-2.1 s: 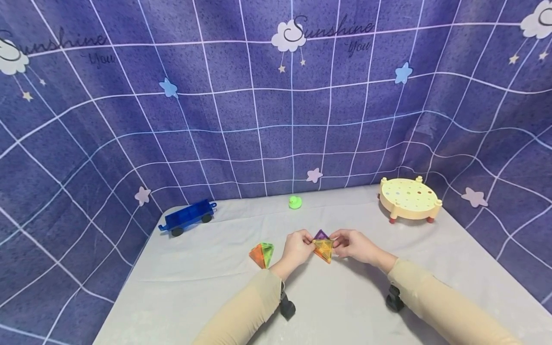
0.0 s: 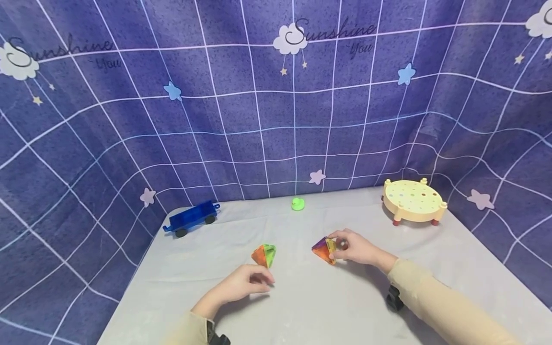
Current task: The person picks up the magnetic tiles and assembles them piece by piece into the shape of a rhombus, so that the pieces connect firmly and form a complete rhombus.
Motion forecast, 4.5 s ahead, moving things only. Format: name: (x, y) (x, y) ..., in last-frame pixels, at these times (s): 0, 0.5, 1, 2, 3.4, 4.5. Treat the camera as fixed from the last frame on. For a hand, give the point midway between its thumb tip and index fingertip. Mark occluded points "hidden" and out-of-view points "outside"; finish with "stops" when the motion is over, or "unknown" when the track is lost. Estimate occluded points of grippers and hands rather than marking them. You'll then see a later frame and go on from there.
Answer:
purple, yellow and orange magnetic tile pyramid: (325, 250) (327, 251) (327, 253) (313, 249) stops
orange and green magnetic tile pyramid: (265, 255) (265, 255) (271, 257) (290, 254) (300, 253) (302, 255)
left hand: (266, 284) (245, 251) (260, 254) (280, 252) (288, 250) (290, 257)
right hand: (324, 247) (326, 250) (325, 252) (311, 249) (308, 247) (308, 243)

